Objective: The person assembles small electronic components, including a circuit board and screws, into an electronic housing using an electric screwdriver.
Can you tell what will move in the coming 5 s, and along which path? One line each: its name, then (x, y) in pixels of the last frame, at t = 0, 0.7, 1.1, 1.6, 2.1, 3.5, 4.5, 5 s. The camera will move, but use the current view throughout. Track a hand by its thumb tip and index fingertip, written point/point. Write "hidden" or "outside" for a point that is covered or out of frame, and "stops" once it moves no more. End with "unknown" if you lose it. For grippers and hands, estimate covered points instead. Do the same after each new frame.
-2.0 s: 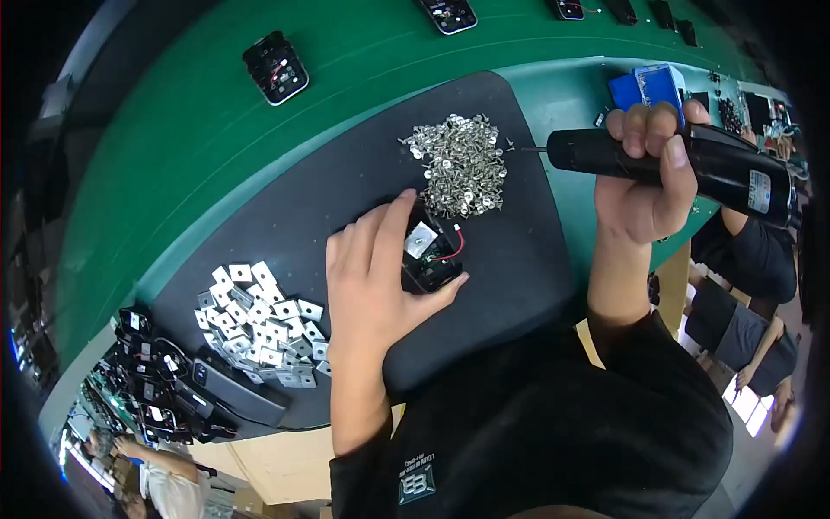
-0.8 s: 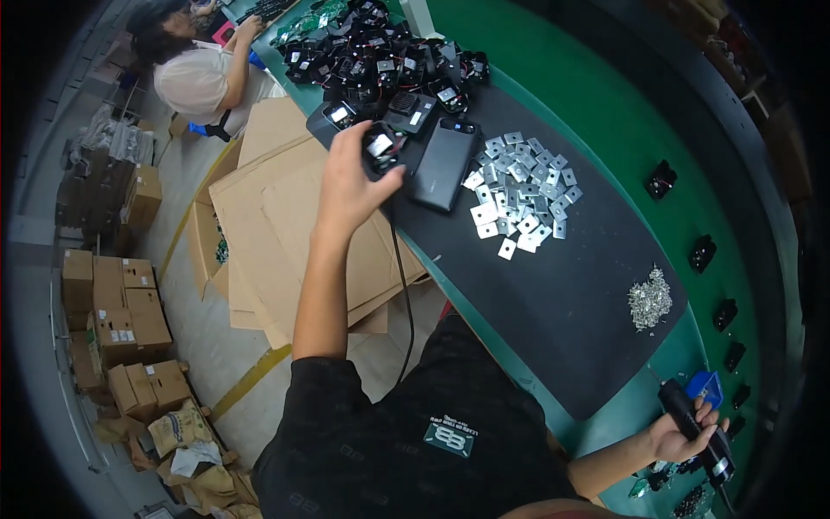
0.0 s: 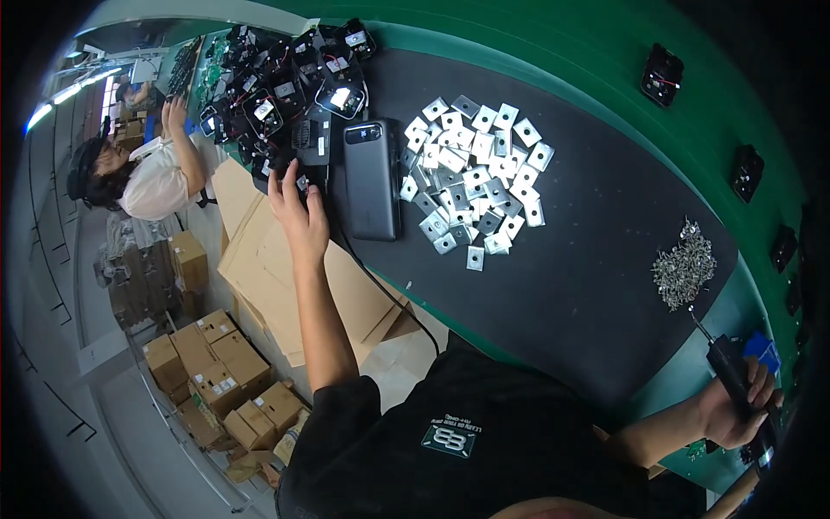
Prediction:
black electric screwdriver: (742, 393) (740, 389) (724, 402) (716, 396) (721, 398) (707, 374) (698, 395) (700, 379)
black housing with circuit board: (303, 188) (317, 182) (328, 178) hidden hidden hidden hidden hidden
square metal plate with hole: hidden hidden (481, 194) (482, 172) (596, 35) (603, 214) stops
left hand: (313, 191)/(297, 162) (322, 181)/(315, 166) (479, 213)/(486, 186) (494, 173)/(477, 156) (598, 45)/(589, 30) (592, 333)/(606, 302) (609, 340)/(613, 320) (589, 293)/(640, 197)
right hand: (758, 419)/(770, 404) (758, 425)/(765, 415) (737, 444)/(754, 426) (730, 446)/(736, 429) (715, 447)/(744, 412) (727, 429)/(760, 392) (716, 456)/(758, 412) (710, 445)/(753, 407)

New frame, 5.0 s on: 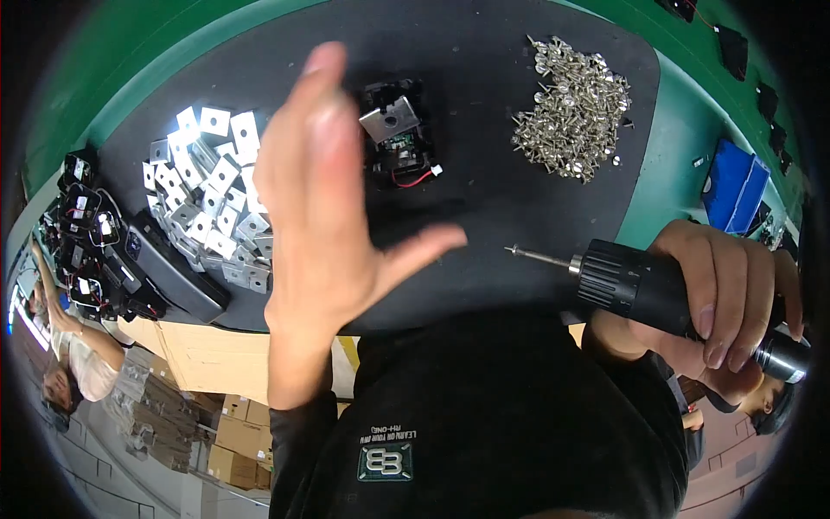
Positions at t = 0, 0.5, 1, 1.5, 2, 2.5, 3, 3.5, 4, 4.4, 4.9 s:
black electric screwdriver: (681, 301) (699, 291) (674, 271) (666, 261) (663, 287) (728, 292) (747, 288) (722, 246) (711, 275) (718, 282) (732, 282)
black housing with circuit board: (394, 134) (480, 183) (475, 190) (477, 190) (482, 182) (111, 149) (102, 202) hidden hidden hidden hidden
square metal plate with hole: (389, 119) hidden hidden hidden hidden (104, 150) hidden hidden hidden hidden hidden
square metal plate with hole: hidden hidden hidden hidden hidden hidden hidden hidden (257, 172) (237, 32) outside
left hand: (445, 231)/(375, 77) (482, 216)/(489, 126) (487, 208)/(471, 118) (484, 209)/(480, 124) (502, 214)/(486, 117) (159, 152)/(77, 145) (130, 193)/(80, 180) (239, 187)/(205, 181) (255, 193)/(237, 177) (224, 52)/(201, 37) unknown
right hand: (715, 421)/(779, 348) (746, 409)/(782, 363) (742, 414)/(790, 349) (724, 410)/(774, 344) (701, 423)/(778, 350) (764, 357)/(789, 303) (766, 329)/(793, 294) (768, 308)/(766, 291) (748, 340)/(772, 282) (741, 336)/(763, 275) (750, 341)/(775, 286)

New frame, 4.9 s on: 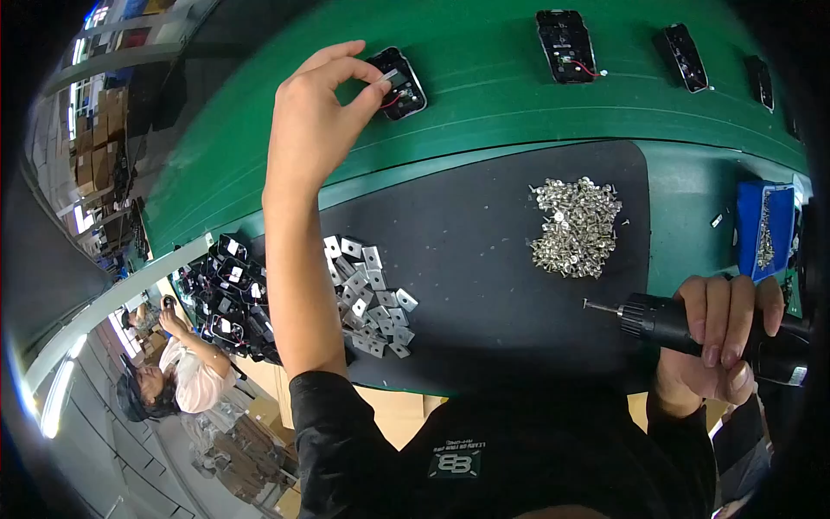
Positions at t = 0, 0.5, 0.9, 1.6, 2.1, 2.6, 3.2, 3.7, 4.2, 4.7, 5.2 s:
black electric screwdriver: (707, 335) (707, 342) (698, 349) (665, 408) (671, 420) (665, 415) (658, 404) (634, 376) (613, 359) (600, 353) (713, 357)
black housing with circuit board: (397, 84) (380, 102) (474, 283) (478, 278) (478, 278) (478, 278) (478, 278) (517, 301) (517, 307) (522, 302) (482, 287)
square metal plate with hole: (389, 79) (385, 94) (478, 274) (478, 268) (478, 268) (478, 268) (478, 268) (516, 288) (522, 290) (500, 286) (474, 281)
left hand: (380, 82)/(371, 73) (383, 95)/(372, 70) (465, 271)/(468, 239) (551, 370)/(539, 345) (548, 376)/(549, 363) (545, 370)/(545, 356) (524, 361)/(465, 307) (519, 317)/(506, 263) (532, 317)/(518, 261) (539, 315)/(526, 258) (497, 315)/(451, 258)
right hand: (729, 387)/(766, 324) (722, 392)/(764, 330) (726, 401)/(771, 338) (673, 494)/(737, 452) (668, 501)/(720, 476) (667, 493)/(712, 471) (655, 495)/(714, 470) (639, 482)/(700, 445) (611, 462)/(663, 423) (599, 444)/(632, 425) (735, 448)/(772, 413)

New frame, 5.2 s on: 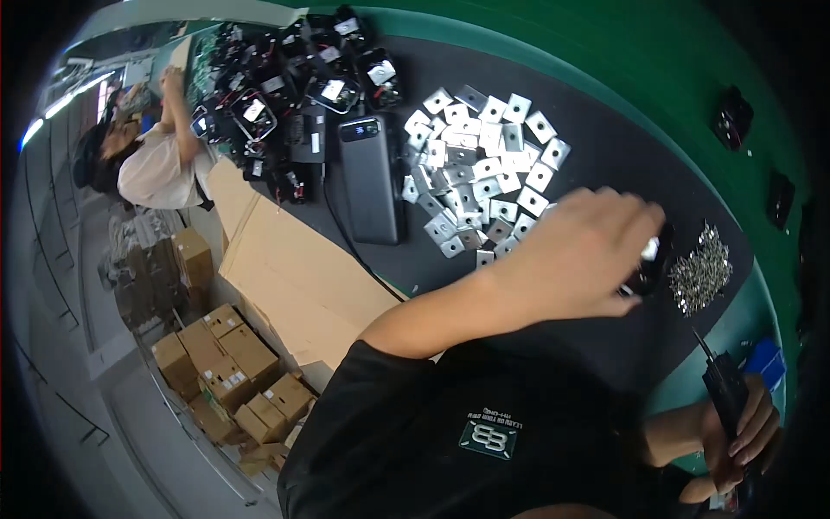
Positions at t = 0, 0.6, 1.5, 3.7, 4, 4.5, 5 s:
black electric screwdriver: (734, 415) (753, 382) (737, 398) (702, 433) (678, 452) stops
black housing with circuit board: (645, 257) (270, 101) hidden hidden hidden hidden hidden
square metal plate with hole: hidden hidden (519, 189) (627, 257) stops
left hand: (624, 288)/(652, 216) (293, 107)/(252, 74) (511, 202)/(526, 179) (623, 360)/(643, 322) (613, 376)/(628, 349) (613, 366)/(627, 347) (605, 379)/(639, 326)

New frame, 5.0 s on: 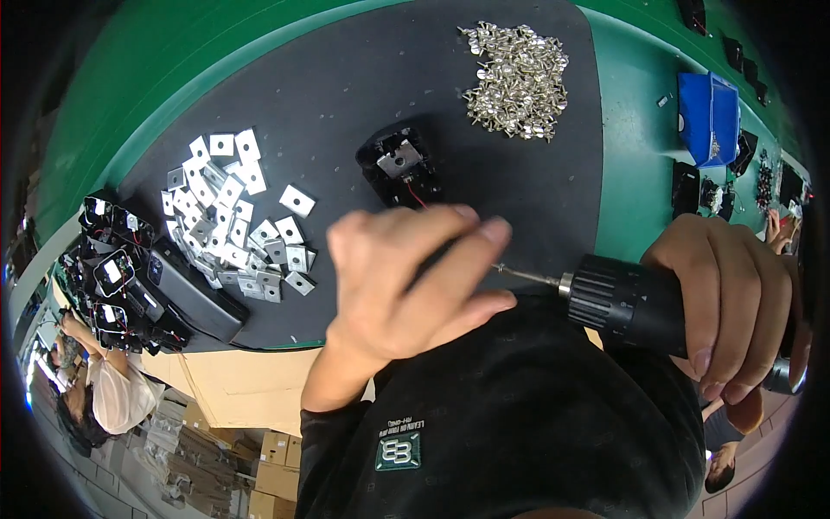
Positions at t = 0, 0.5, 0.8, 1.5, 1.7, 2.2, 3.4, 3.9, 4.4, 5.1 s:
black electric screwdriver: (674, 311) (654, 245) (635, 222) (613, 221) (610, 223) (696, 213) (679, 164) (685, 184) (724, 153) (718, 170)
black housing with circuit board: (401, 167) (438, 207) (442, 213) (441, 204) (453, 196) (286, 218) (124, 379) hidden hidden hidden
square metal plate with hole: (398, 160) (446, 187) (453, 194) (362, 200) (333, 203) (263, 213) hidden hidden hidden hidden
left hand: (505, 297)/(474, 220) (453, 230)/(442, 151) (461, 234)/(455, 159) (467, 231)/(455, 150) (477, 230)/(461, 148) (320, 241)/(231, 187) (117, 365)/(119, 375) (143, 376)/(138, 373) (140, 391)/(131, 391) (319, 219)/(301, 178)
right hand: (727, 403)/(765, 362) (702, 388)/(767, 298) (681, 365)/(745, 260) (632, 348)/(710, 297) (644, 317)/(710, 256) (748, 280)/(774, 198) (730, 188)/(726, 126) (737, 202)/(744, 124) (758, 172)/(767, 126) (770, 197)/(771, 146)

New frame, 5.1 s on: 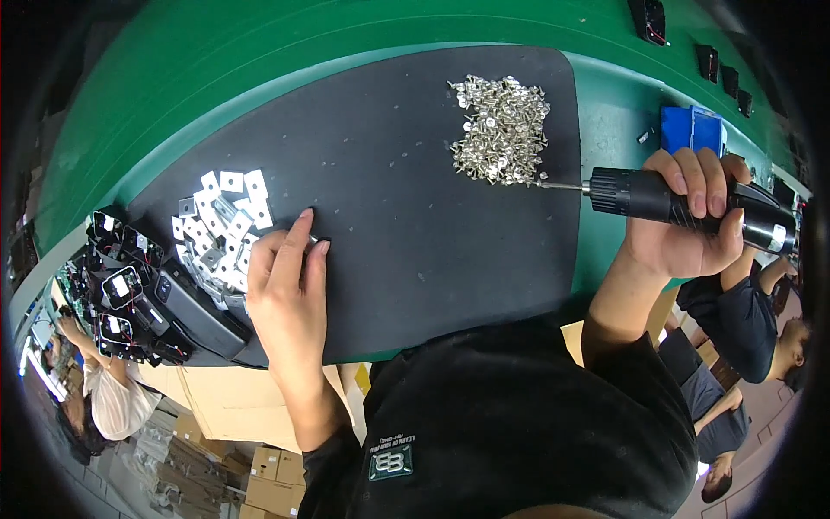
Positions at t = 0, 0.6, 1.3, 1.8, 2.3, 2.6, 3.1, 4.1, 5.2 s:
black electric screwdriver: (687, 205) (679, 204) (692, 223) (700, 226) (690, 219) (678, 231) (659, 264) (654, 269) (645, 292)
black housing with circuit board: outside outside outside outside (378, 179) (397, 195) (397, 184) stops
square metal plate with hole: (311, 239) (323, 236) outside outside (375, 166) (396, 185) (394, 176) stops
left hand: (317, 253)/(301, 216) (334, 240)/(311, 238) (277, 4)/outside outside (366, 156)/(357, 125) (389, 195)/(369, 142) (482, 275)/(468, 248) (499, 274)/(488, 253) (499, 282)/(487, 263)
right hand: (740, 227)/(744, 177) (732, 230)/(734, 179) (720, 252)/(725, 195) (721, 255)/(724, 204) (725, 250)/(731, 196) (724, 264)/(734, 205) (728, 321)/(747, 249) (725, 334)/(749, 256) (690, 388)/(742, 313)

